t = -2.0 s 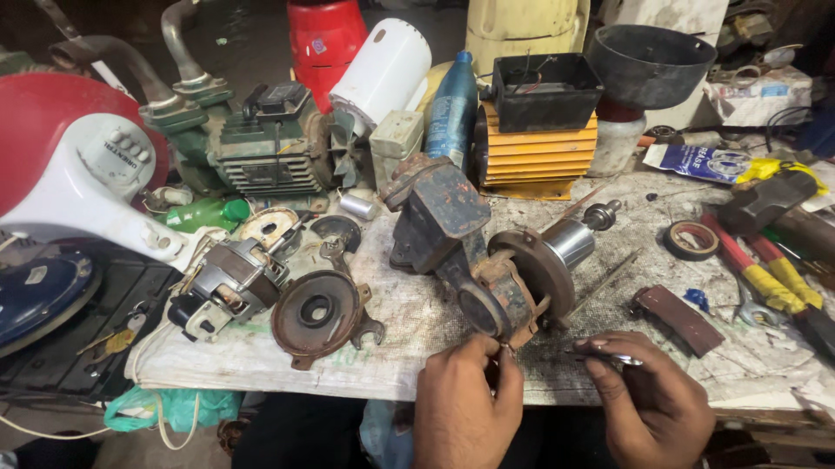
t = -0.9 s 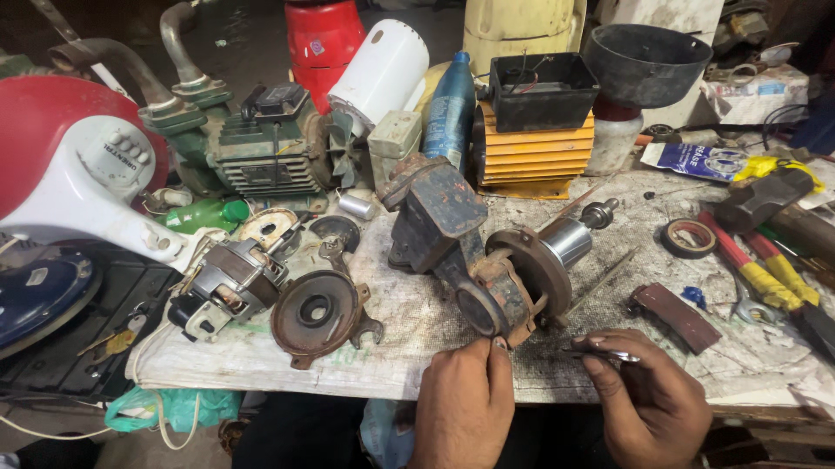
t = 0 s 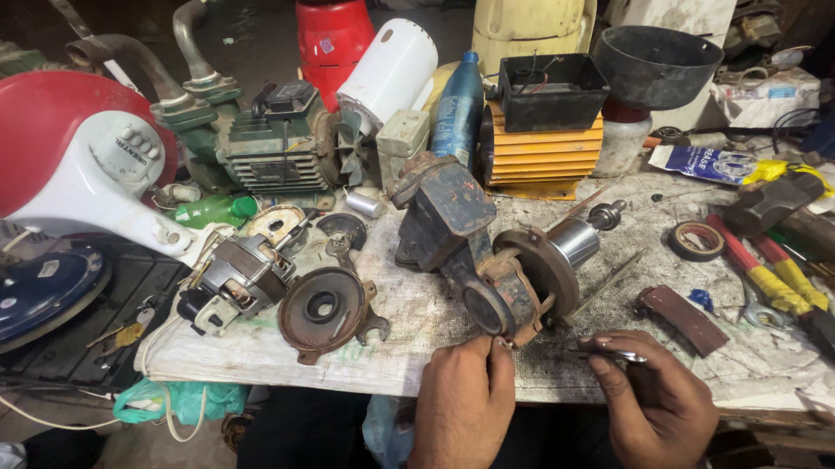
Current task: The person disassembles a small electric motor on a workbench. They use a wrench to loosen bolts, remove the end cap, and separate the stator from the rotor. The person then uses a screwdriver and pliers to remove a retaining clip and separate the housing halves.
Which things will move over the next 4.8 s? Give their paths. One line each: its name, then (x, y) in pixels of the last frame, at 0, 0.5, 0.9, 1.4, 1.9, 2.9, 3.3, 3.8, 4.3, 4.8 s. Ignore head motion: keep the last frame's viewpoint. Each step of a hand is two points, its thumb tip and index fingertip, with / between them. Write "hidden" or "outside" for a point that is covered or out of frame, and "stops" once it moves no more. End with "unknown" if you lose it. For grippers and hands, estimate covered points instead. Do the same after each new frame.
rusty pump housing with rotor: (501, 257) (501, 257) (501, 257) (501, 257) (501, 257) (501, 257) (501, 257) (496, 255) (501, 249) (569, 243)
silver open-ended wrench: (611, 354) (614, 354) (602, 359) (595, 351) (594, 350) (599, 349) (665, 333) (553, 324) (574, 287) (597, 224)
small rusty bolt: (502, 343) (501, 343) (501, 343) (507, 344) (447, 340) (324, 330) stops
left hand: (504, 339)/(498, 361) (514, 341)/(504, 357) (517, 346)/(499, 367) (510, 356)/(498, 355) (469, 353)/(462, 354) (412, 326)/(388, 299) (451, 288)/(359, 208) (458, 266)/(422, 206) (464, 252)/(423, 194) (507, 260)/(475, 260)
right hand: (597, 361)/(606, 340) (601, 361)/(609, 338) (605, 364)/(613, 348) (598, 359)/(610, 341) (598, 359)/(610, 340) (606, 358)/(618, 340) (654, 338)/(647, 324) (506, 357)/(586, 253) (527, 341)/(588, 238) (655, 256)/(676, 196)

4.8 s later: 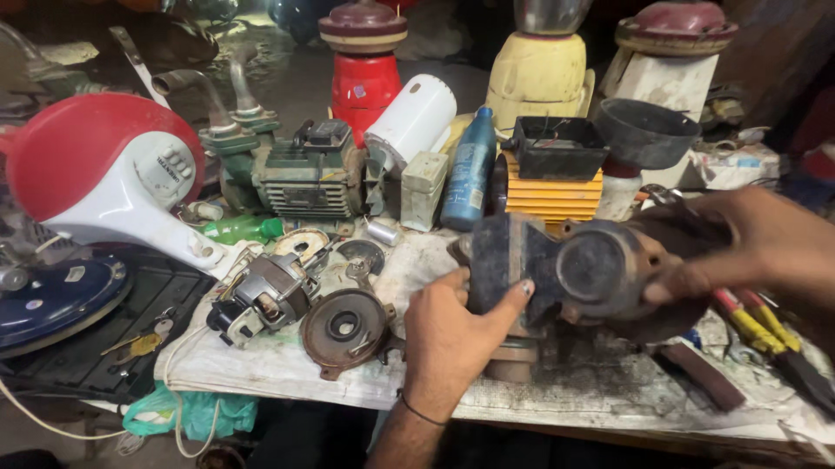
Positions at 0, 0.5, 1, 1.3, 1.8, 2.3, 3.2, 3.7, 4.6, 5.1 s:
rusty pump housing with rotor: (574, 280) (563, 301) (556, 301) (548, 293) (547, 294) (552, 292) (553, 289) (546, 288) stops
silver open-ended wrench: (597, 266) (614, 217) (594, 210) (584, 206) (669, 179) (624, 360) (614, 350) (597, 293) (500, 322) (493, 347)
left hand: (522, 292)/(489, 291) (521, 325)/(468, 333) (547, 339)/(505, 255) (540, 325)/(502, 266) (550, 333)/(504, 262) (544, 338)/(503, 263) (567, 346)/(501, 241) (552, 327)/(513, 239) (474, 341)/(475, 325) (487, 365)/(484, 343)
right hand: (649, 296)/(664, 246) (615, 285)/(619, 234) (588, 287)/(569, 227) (582, 258)/(553, 227) (662, 189)/(648, 183) (626, 356)/(627, 346) (610, 350)/(639, 347) (586, 288)/(611, 251) (515, 360)/(492, 326) (526, 377)/(503, 338)

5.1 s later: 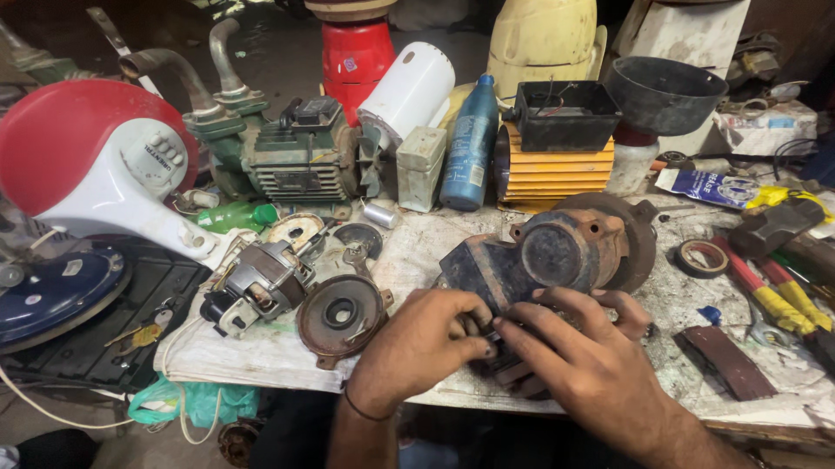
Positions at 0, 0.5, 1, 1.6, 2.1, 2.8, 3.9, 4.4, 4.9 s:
silver open-ended wrench: (496, 332) (544, 340) (627, 307) (588, 269) (491, 310) (565, 356) (511, 284) (564, 361) (570, 362)
left hand: (490, 351)/(487, 328) (536, 386)/(516, 366) (554, 317)/(550, 298) (561, 309)/(546, 295) (455, 336)/(443, 312) (527, 350)/(522, 330) (495, 341)/(467, 328) (520, 351)/(515, 333) (544, 303)/(525, 294)
right hand: (531, 362)/(507, 323) (546, 386)/(540, 346) (609, 322)/(650, 277) (582, 275)/(620, 190) (513, 345)/(480, 307) (576, 387)/(554, 355) (518, 315)/(490, 262) (574, 380)/(550, 351) (538, 291)/(528, 247)

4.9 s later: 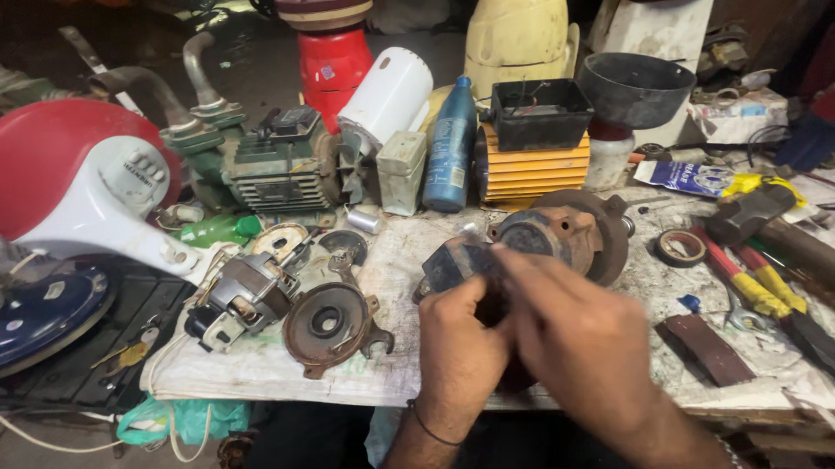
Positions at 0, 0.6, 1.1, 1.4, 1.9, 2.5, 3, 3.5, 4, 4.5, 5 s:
silver open-ended wrench: (554, 359) (561, 361) (456, 283) (488, 377) (699, 264) (712, 308) (773, 249) (711, 270) (661, 294) (662, 290) (661, 283)
small rusty bolt: (534, 299) (534, 299) (534, 299) (534, 299) (531, 302) (539, 305) (535, 302) (534, 303) (532, 304) (516, 297) (326, 316)
reddish-brown sandpaper piece: (706, 349) (706, 349) (706, 349) (706, 349) (706, 349) (711, 359) (702, 268) (703, 259) stops
left hand: (526, 302)/(507, 293) (515, 317)/(515, 290) (499, 345)/(469, 328) (480, 357)/(473, 336) (535, 311)/(522, 295) (539, 312)/(522, 316) (535, 311)/(520, 314) (537, 301)/(520, 311) (533, 311)/(515, 304) (491, 287)/(480, 300) (309, 319)/(316, 312)
right hand: (518, 290)/(505, 247) (564, 379)/(546, 346) (497, 323)/(478, 278) (531, 384)/(508, 349) (716, 306)/(726, 281) (677, 352)/(722, 330) (707, 281)/(771, 247) (659, 293)/(707, 258) (630, 291)/(648, 276) (632, 288)/(649, 271) (634, 289)/(656, 274)

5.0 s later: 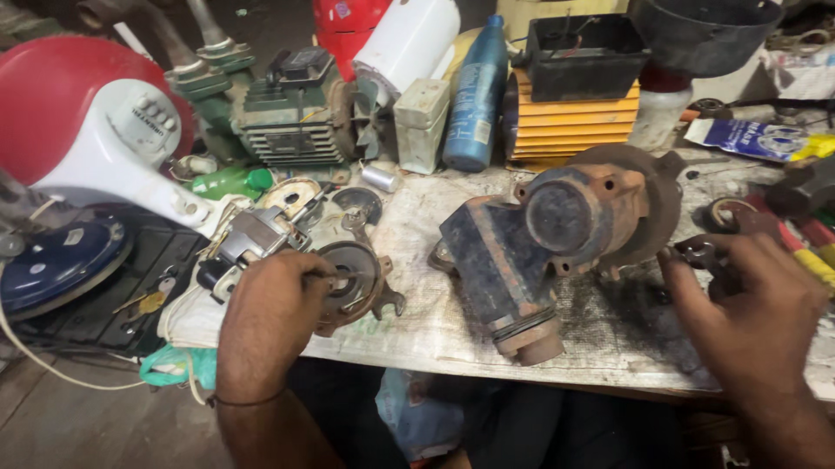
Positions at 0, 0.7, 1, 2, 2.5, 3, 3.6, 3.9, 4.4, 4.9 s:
rusty pump housing with rotor: (555, 241) (555, 241) (555, 241) (562, 245) (545, 248) (583, 276) (571, 271) (565, 276) (594, 237) (549, 252)
silver open-ended wrench: (707, 258) (708, 259) (697, 255) (717, 276) (731, 290) stops
small rusty bolt: (339, 275) (334, 296) (337, 295) (349, 291) stops
left hand: (322, 278)/(329, 270) (328, 305)/(334, 304) (424, 278)/(396, 228) (579, 268)/(545, 161) (555, 278)/(515, 174) (592, 281)/(554, 182) (565, 237)/(563, 217) (555, 233)/(554, 218) (547, 237)/(518, 171) (498, 249)/(446, 153)
right hand: (673, 263)/(702, 247) (670, 260)/(702, 241) (671, 275)/(691, 236) (617, 293)/(660, 223) (581, 306)/(617, 246) (633, 354)/(685, 259) (629, 320)/(670, 236) (613, 327)/(660, 235) (674, 243)/(625, 170) (569, 256)/(529, 227)

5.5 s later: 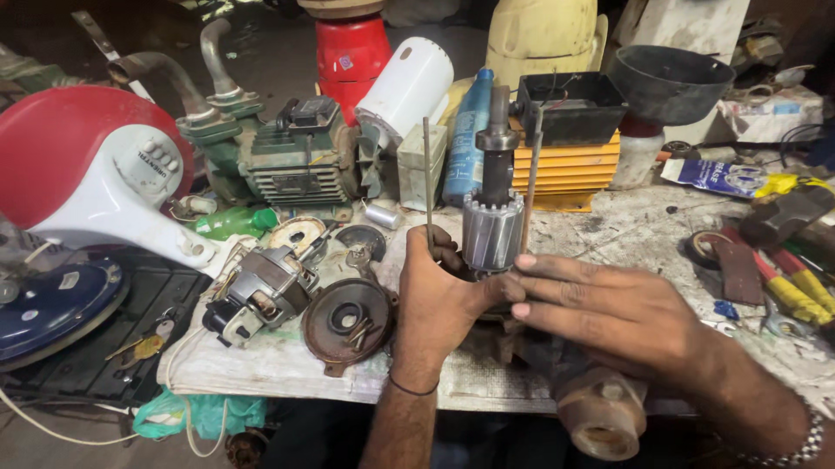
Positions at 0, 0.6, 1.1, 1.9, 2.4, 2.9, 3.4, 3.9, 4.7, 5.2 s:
rusty pump housing with rotor: (522, 306) (519, 312) (544, 304) (543, 293) (553, 296) (568, 297) (570, 293) (572, 292) (555, 279) (560, 278)
green-handled screwdriver: hidden hidden hidden (822, 269) (822, 269) (822, 269) outside (739, 244) (668, 283) (773, 252)
left hand: (524, 285)/(450, 248) (520, 259)/(439, 245) (479, 246)/(437, 241) (461, 270)/(445, 280) (464, 280)/(453, 281) (538, 281)/(436, 233) (568, 300)/(522, 235) (576, 304)/(552, 255) (604, 327)/(599, 305) (597, 321)/(570, 323)
right hand: (560, 328)/(530, 301) (551, 428)/(608, 345) (661, 373)/(644, 255) (833, 266)/(831, 256) (804, 272)/(829, 261) (796, 275)/(805, 276) (803, 279)/(822, 301) (722, 293)/(692, 274) (632, 310)/(621, 275) (731, 282)/(737, 237)

